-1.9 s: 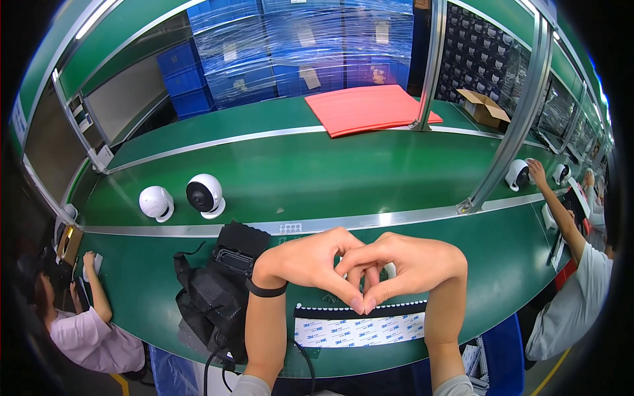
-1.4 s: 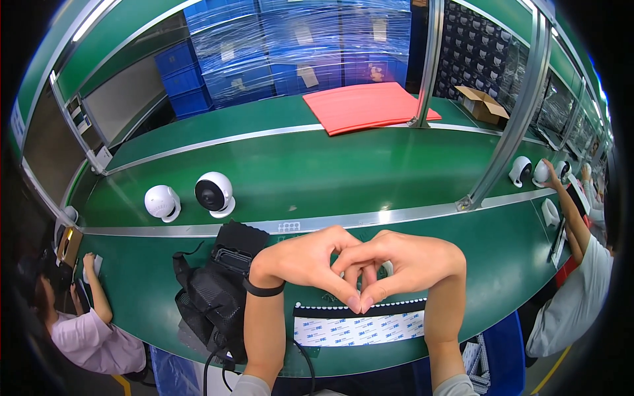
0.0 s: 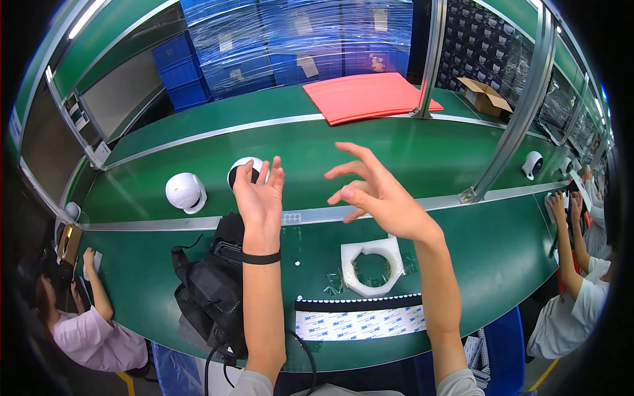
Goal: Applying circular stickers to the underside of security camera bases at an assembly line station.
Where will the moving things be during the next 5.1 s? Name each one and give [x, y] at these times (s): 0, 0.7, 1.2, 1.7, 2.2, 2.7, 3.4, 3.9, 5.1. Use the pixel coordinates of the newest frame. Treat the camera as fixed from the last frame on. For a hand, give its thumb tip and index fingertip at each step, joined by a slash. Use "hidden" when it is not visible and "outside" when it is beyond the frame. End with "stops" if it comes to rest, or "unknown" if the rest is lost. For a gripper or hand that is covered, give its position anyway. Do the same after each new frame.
white dome security camera: [185, 192] [185, 192] [185, 192] [185, 192] [185, 192] [248, 177] [274, 177] [398, 230] [390, 263]
left hand: [248, 159]/[252, 160] [305, 152]/[325, 149] [317, 150]/[327, 139] [316, 156]/[332, 161] [218, 167]/[252, 158] [155, 196]/[173, 170] [176, 178]/[202, 164] [406, 246]/[387, 185] [384, 281]/[380, 237]
right hand: [338, 189]/[337, 149] [364, 142]/[302, 158] [387, 138]/[306, 150] [365, 157]/[310, 158] [328, 158]/[319, 143] [248, 197]/[229, 175] [276, 185]/[299, 148] [423, 228]/[392, 215] [374, 316]/[373, 309]

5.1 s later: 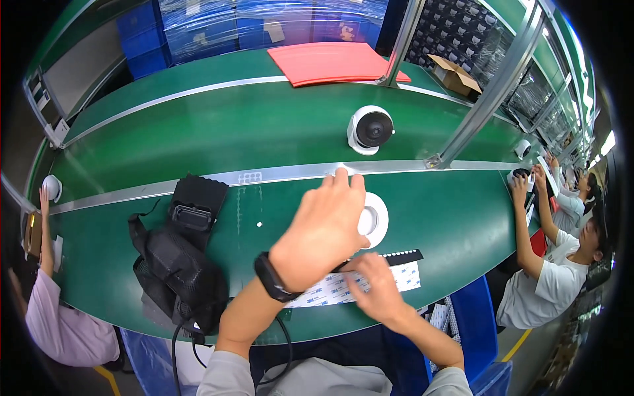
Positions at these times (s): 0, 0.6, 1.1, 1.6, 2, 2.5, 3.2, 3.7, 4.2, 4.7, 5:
black and white 3M sticker sheet: [349, 283] [340, 281] [346, 283] [352, 282] [350, 287] [348, 288] [352, 288] [352, 289] [352, 286] [363, 282] [366, 282]
left hand: [359, 238]/[353, 189] [337, 209]/[306, 158] [406, 283]/[408, 261] [412, 278]/[407, 262] [412, 273]/[403, 269] [415, 267]/[408, 266] [419, 262]/[409, 264] [412, 266]/[407, 261] stops
right hand: [347, 278]/[346, 270] [297, 282]/[296, 273] [409, 272]/[414, 251] [417, 279]/[421, 259] [416, 270]/[417, 268] [415, 266]/[417, 267] [418, 267]/[420, 264] [414, 267]/[418, 261] [413, 264]/[415, 261] [425, 262]/[427, 260] [430, 262]/[434, 260]

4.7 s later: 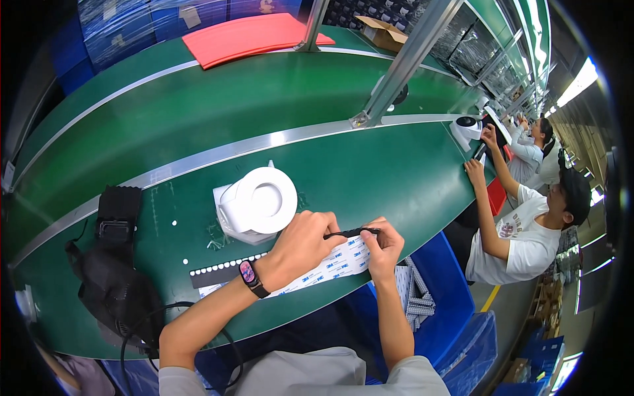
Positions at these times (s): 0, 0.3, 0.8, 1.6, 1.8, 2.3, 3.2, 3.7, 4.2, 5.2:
black and white 3M sticker sheet: [287, 268] [291, 267] [296, 259] [310, 264] [306, 267] [311, 271] [314, 261] [309, 261] [315, 270] [318, 270]
left hand: [341, 241]/[329, 233] [344, 240]/[335, 233] [344, 237]/[339, 230] [359, 245]/[355, 244] [351, 237]/[344, 234] [356, 240]/[359, 234] [356, 250]/[345, 240] [355, 250]/[341, 244] [353, 249]/[349, 249] [356, 255]/[350, 250]
right hand: [359, 232]/[362, 229] [366, 231]/[370, 228] [376, 228]/[380, 227] [396, 244]/[401, 246] [391, 254]/[393, 256] [394, 262]/[398, 262] [398, 236]/[405, 227] [365, 247]/[367, 243] [369, 249]/[371, 246] [373, 251]/[375, 248]

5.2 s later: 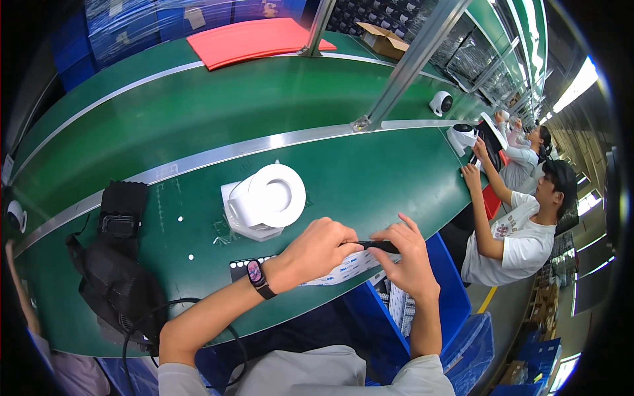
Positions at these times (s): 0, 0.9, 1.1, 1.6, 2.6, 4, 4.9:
black and white 3M sticker sheet: [322, 265] [326, 269] [326, 269] [327, 265] [335, 272] [341, 267] [348, 264]
left hand: [358, 250]/[352, 246] [354, 251]/[349, 246] [355, 250]/[348, 246] [347, 249]/[342, 243] [339, 255]/[336, 250] [342, 253]/[337, 245] [348, 240]/[341, 244]
right hand: [374, 247]/[376, 243] [366, 252]/[366, 244] [367, 251]/[367, 244] [372, 248]/[375, 243] [356, 255]/[360, 251] [348, 251]/[350, 243] [358, 244]/[364, 241]

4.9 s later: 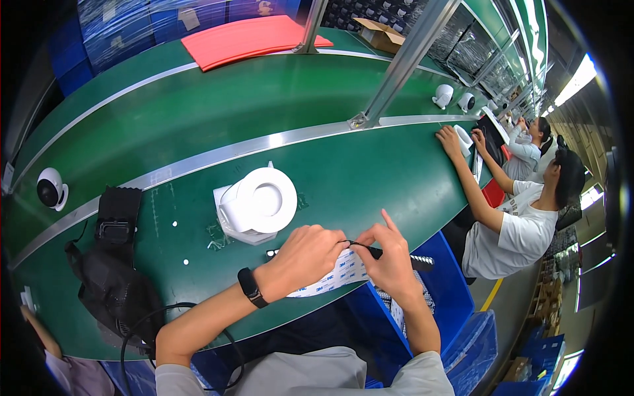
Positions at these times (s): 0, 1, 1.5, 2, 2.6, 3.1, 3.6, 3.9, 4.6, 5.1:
black and white 3M sticker sheet: [345, 267] [352, 268] [349, 268] [350, 265] [354, 266] [364, 254] [366, 238] stops
left hand: [344, 243]/[338, 247] [342, 255]/[337, 255] [338, 250]/[329, 249] [340, 250]/[331, 251] [334, 249]/[330, 247] [340, 232]/[338, 230] [332, 226]/[329, 231] [332, 226]/[330, 229] [333, 228]/[328, 224] [338, 232]/[332, 229]
right hand: [356, 246]/[361, 244] [354, 255]/[356, 252] [353, 254]/[354, 247] [355, 249]/[359, 243] [354, 247]/[356, 241] [356, 228]/[356, 225] [345, 227]/[343, 220] [345, 226]/[343, 221] [346, 225]/[345, 219] [347, 230]/[347, 225]

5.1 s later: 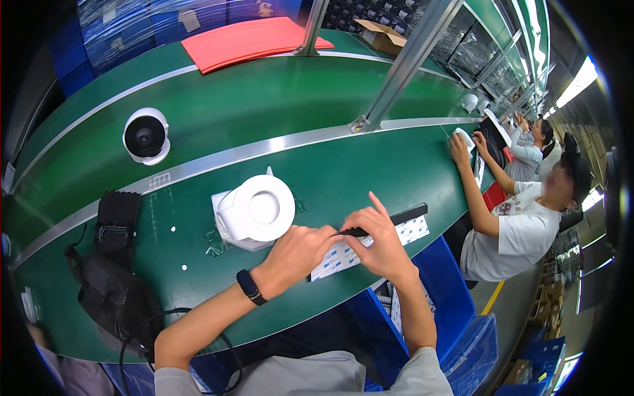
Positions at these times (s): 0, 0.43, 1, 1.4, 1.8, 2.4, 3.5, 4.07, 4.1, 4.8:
black and white 3M sticker sheet: [366, 245] [370, 247] [374, 249] [342, 271] [293, 292] [287, 287] [286, 283] [296, 278] [295, 278] [270, 300]
left hand: [336, 239]/[331, 236] [343, 241]/[340, 235] [351, 245]/[350, 238] [298, 265]/[285, 281] [210, 299]/[205, 315] [326, 307]/[316, 273] unknown
right hand: [346, 237]/[346, 231] [356, 237]/[358, 234] [364, 240]/[371, 236] [319, 266]/[322, 255] [341, 251]/[343, 240] [353, 235]/[352, 230] [358, 231]/[358, 228] [367, 219]/[368, 218] [366, 217]/[368, 217] [275, 190]/[275, 173]

